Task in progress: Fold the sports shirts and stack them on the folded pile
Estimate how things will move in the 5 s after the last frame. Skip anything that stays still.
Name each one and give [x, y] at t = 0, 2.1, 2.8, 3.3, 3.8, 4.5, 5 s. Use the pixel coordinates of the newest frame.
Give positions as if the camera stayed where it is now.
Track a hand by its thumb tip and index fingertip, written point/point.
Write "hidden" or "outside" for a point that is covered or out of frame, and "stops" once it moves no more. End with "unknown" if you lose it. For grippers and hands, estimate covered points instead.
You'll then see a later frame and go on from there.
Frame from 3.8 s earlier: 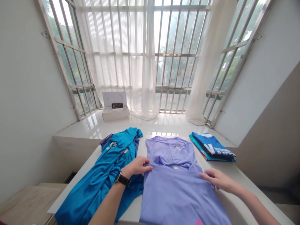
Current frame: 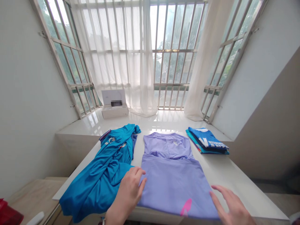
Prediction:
lavender sports shirt with neon print: [172, 174] [175, 181] [173, 167] [172, 166] [171, 164] [168, 156] [160, 148]
left hand: [145, 177]/[148, 175] [145, 184]/[149, 185] [149, 147]/[147, 151] [147, 147]/[144, 150] [160, 162]/[162, 152] [162, 161]/[160, 156] [160, 157]/[159, 148]

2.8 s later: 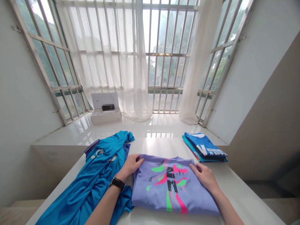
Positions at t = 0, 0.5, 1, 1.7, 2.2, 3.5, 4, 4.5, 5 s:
lavender sports shirt with neon print: [171, 182] [170, 182] [169, 179] [165, 169] [156, 160] [155, 162] stops
left hand: [143, 159]/[141, 164] [141, 159]/[138, 163] [156, 179]/[158, 165] [159, 177]/[156, 171] [155, 171]/[155, 160] [139, 186]/[141, 184] [150, 169]/[149, 168] [154, 209]/[155, 191] [151, 191]/[152, 190]
right hand: [191, 166]/[195, 173] [191, 165]/[193, 170] [174, 187]/[178, 173] [168, 173]/[171, 162] [158, 178]/[157, 163] [157, 176]/[155, 176] [156, 171]/[154, 175] unknown

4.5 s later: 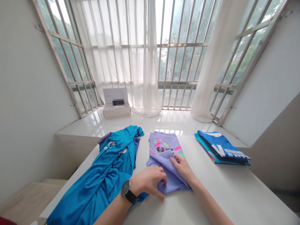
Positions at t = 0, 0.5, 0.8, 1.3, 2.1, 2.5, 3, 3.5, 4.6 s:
lavender sports shirt with neon print: [167, 159] [168, 159] [168, 159] [167, 158] [168, 155] [167, 157] [170, 157] [187, 175] [187, 179]
left hand: [165, 203]/[165, 186] [161, 185]/[163, 185] [167, 186]/[166, 180] [166, 175]/[161, 177] [153, 173]/[158, 157] [150, 165]/[156, 166] [169, 175]/[171, 165] [167, 173]/[168, 167] [167, 172]/[168, 165]

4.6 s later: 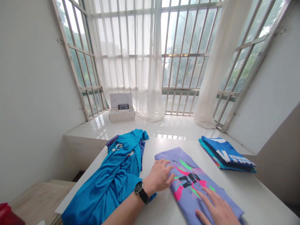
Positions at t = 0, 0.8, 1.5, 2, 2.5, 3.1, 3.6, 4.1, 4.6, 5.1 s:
lavender sports shirt with neon print: [193, 183] [176, 172] [176, 172] [176, 172] [175, 172] [175, 171] [176, 169] [176, 168] [176, 169] [176, 171]
left hand: [174, 175]/[175, 168] [185, 194]/[184, 177] [177, 204]/[175, 202] [176, 184]/[177, 182] [176, 190]/[185, 193] [180, 195]/[186, 191] [183, 199]/[184, 195] [179, 195]/[181, 196] [180, 197]/[193, 193] [170, 212]/[175, 208]
right hand: [198, 211]/[196, 196] [189, 186]/[185, 179] [204, 194]/[199, 192] [198, 192]/[195, 190] [205, 192]/[202, 184] [191, 211]/[187, 212] [185, 195]/[182, 194] [192, 196]/[191, 195] [204, 203]/[200, 194] [205, 215]/[200, 212]

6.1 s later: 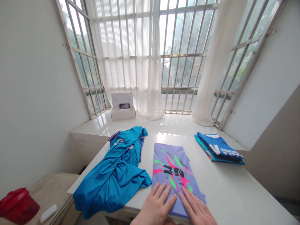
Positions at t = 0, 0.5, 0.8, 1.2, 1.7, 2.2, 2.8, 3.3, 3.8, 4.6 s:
lavender sports shirt with neon print: [174, 175] [175, 177] [169, 154] [167, 147] [168, 147] [170, 151] [169, 153] stops
left hand: outside/[176, 195] [172, 212]/[175, 201] [164, 175]/[170, 169] [159, 164]/[167, 158] [154, 162]/[161, 159] [157, 152]/[159, 154] [156, 153]/[153, 158] [155, 155]/[151, 160] [161, 156]/[162, 156] [157, 156]/[156, 158]
right hand: [181, 220]/[178, 194] [194, 215]/[180, 200] [182, 177]/[172, 166] [178, 165]/[171, 158] [186, 166]/[178, 160] [183, 157]/[183, 161] [181, 157]/[186, 165] [183, 158]/[187, 167] [183, 161]/[186, 165] [176, 161]/[177, 166]

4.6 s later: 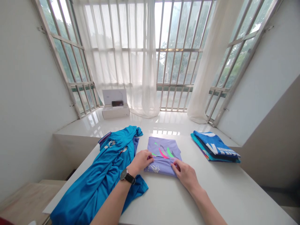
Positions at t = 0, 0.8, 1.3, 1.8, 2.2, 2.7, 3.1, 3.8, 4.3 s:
lavender sports shirt with neon print: [165, 156] [166, 161] [164, 156] [166, 160] [167, 164] [167, 160] [166, 156] stops
left hand: [153, 159]/[152, 161] [168, 179]/[173, 178] [152, 158]/[153, 158] [170, 182]/[165, 176] [172, 198]/[178, 184] [163, 177]/[163, 175] [163, 163]/[163, 164] [152, 166]/[156, 165] [153, 159]/[157, 160]
right hand: [173, 164]/[174, 168] [177, 160]/[179, 161] [171, 168]/[169, 166] [183, 161]/[182, 162] [178, 158]/[175, 154] [178, 161]/[176, 161] [175, 175]/[170, 165] [179, 162]/[178, 164] [178, 162]/[178, 164]

